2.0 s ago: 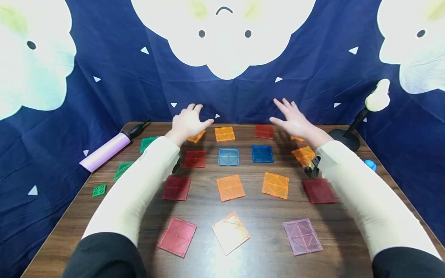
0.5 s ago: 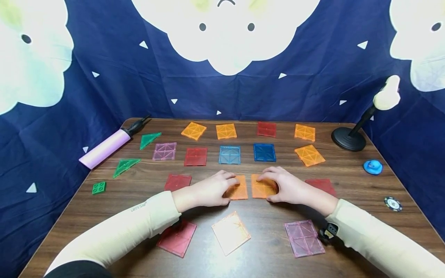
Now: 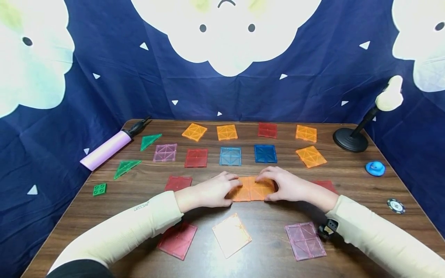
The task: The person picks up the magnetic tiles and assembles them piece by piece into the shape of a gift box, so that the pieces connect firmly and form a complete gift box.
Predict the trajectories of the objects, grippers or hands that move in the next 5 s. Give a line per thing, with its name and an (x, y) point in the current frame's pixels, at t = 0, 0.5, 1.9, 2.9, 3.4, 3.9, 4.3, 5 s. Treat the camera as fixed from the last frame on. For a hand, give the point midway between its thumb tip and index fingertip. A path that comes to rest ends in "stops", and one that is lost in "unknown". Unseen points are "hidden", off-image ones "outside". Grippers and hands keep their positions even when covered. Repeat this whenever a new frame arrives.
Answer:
dark blue square tile: (266, 154) (265, 153) (258, 165) stops
light blue square tile: (230, 156) (230, 156) (233, 157) (237, 164) stops
orange square tile: (311, 157) (311, 157) (311, 157) (311, 157) (311, 157) (311, 157) (309, 156) (291, 163)
left hand: (232, 194) (233, 194) (230, 166) (232, 175) (232, 177) (239, 182) stops
right hand: (255, 188) (260, 156) (254, 188) (252, 188) (252, 187) (264, 174) (297, 159) (283, 166)

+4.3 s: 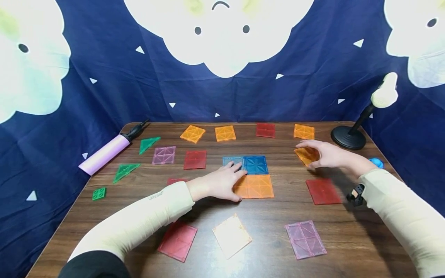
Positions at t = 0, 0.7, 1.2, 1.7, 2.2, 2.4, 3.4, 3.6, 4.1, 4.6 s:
orange square tile: (307, 155) (289, 162) (279, 164) stops
red square tile: (323, 192) (323, 192) (323, 192) (323, 192) (323, 192) (323, 192) (291, 186) (287, 186) (281, 185) (281, 185)
right hand: (295, 158) (282, 165) (272, 167) (269, 168) (285, 166) (301, 179) (286, 190) (281, 190) (275, 188) (275, 189)

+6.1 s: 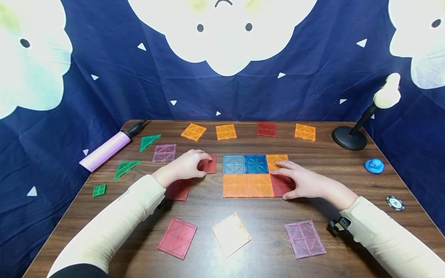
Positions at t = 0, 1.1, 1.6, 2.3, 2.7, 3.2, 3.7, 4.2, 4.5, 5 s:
red square tile: (178, 191) (178, 191) (178, 191) (205, 192) (215, 188) stops
red square tile: (266, 129) (266, 129) (266, 129) (266, 129) (266, 129) (266, 129) (266, 129) (264, 129) (259, 137) (253, 146)
left hand: (203, 167) (209, 169) (183, 178) (200, 196) (208, 193) (210, 191) (219, 186) stops
right hand: (272, 186) (271, 186) (271, 186) (272, 186) (272, 186) (272, 186) (267, 165) (259, 135) (253, 144) (248, 150)

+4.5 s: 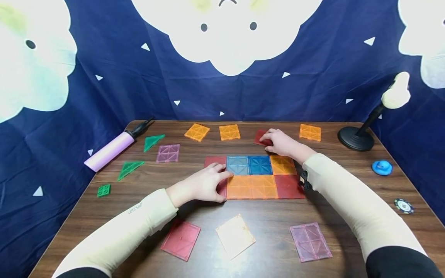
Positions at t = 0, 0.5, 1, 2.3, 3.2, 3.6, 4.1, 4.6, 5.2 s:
red square tile: (263, 137) (257, 147) hidden hidden (260, 147) stops
orange square tile: (229, 132) (229, 132) (229, 132) (236, 148) stops
purple square tile: (311, 242) (311, 242) (311, 242) (311, 242) (311, 242) (311, 242) (314, 241) (290, 226) (272, 213)
left hand: (223, 188) (223, 188) (224, 188) (223, 188) (224, 187) (245, 199) (292, 264) (277, 237) (265, 220)
right hand: (257, 145) (251, 151) (235, 139) (231, 151) (275, 184) stops

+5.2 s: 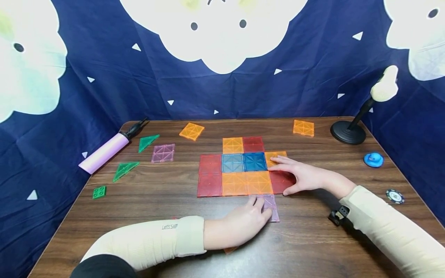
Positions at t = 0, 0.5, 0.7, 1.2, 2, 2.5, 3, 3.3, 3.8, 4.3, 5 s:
orange square tile: (276, 160) (276, 160) (276, 160) (276, 160) (276, 160) (277, 160) (276, 156) (272, 154) (270, 153) stops
red square tile: (282, 182) (281, 182) (281, 181) (281, 181) (284, 182) (284, 182) (283, 177) (279, 176) (277, 175) stops
purple square tile: (266, 208) (264, 208) (264, 208) (264, 208) (264, 208) (264, 208) (265, 204) (266, 197) (268, 189) (266, 189) (263, 190)
orange square tile: (229, 249) (229, 249) (237, 229) (237, 210) (244, 209) (245, 210) (245, 204) hidden hidden hidden (235, 190)
left hand: (260, 216) (234, 227) (225, 239) (226, 218) (245, 206) (247, 210) (249, 205) (253, 197) (253, 193) (253, 196) (190, 164)
right hand: (271, 182) (270, 182) (271, 182) (270, 182) (276, 162) (283, 161) (283, 154) (275, 154) (270, 155) (266, 157) (266, 157)

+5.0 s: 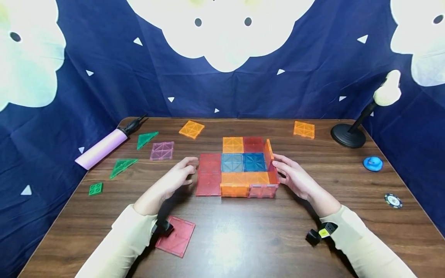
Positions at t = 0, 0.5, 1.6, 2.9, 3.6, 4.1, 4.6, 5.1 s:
orange square tile: (234, 181) (234, 181) (234, 180) (223, 167) (226, 166) stops
orange square tile: (259, 180) (259, 180) (258, 179) (229, 182) stops
dark blue square tile: (254, 162) (254, 162) (255, 162) (251, 176) (251, 180) stops
light blue square tile: (232, 163) (232, 163) (233, 162) (245, 161) (249, 164) stops
orange square tile: (269, 154) (269, 153) (270, 153) (262, 185) (256, 192) (255, 192) (259, 194) (259, 194)
red square tile: (274, 175) (273, 176) (274, 175) (235, 196) (226, 195) stops
red square tile: (210, 163) (211, 160) (220, 154) (241, 146) (248, 147) stops
red square tile: (209, 184) (209, 182) (220, 176) (220, 151) (225, 149) (225, 149) (229, 149) (229, 149)
red square tile: (253, 145) (253, 145) (253, 144) (272, 170) (278, 185) (277, 180) (271, 176) (271, 176)
orange square tile: (233, 145) (233, 145) (233, 145) (265, 156) (271, 164) (269, 159) (267, 155) (267, 155)
purple square tile: (263, 192) (263, 192) (263, 191) (216, 187) (211, 181) stops
orange square tile: (234, 191) (234, 191) (235, 191) (210, 163) (211, 158) (212, 157) (216, 158) (215, 157)
left hand: (189, 163) (192, 161) (215, 174) (196, 156) (204, 163) (205, 164) stops
right hand: (267, 158) (267, 158) (267, 145) (271, 169) (287, 163) (280, 162) (267, 159) (294, 135)

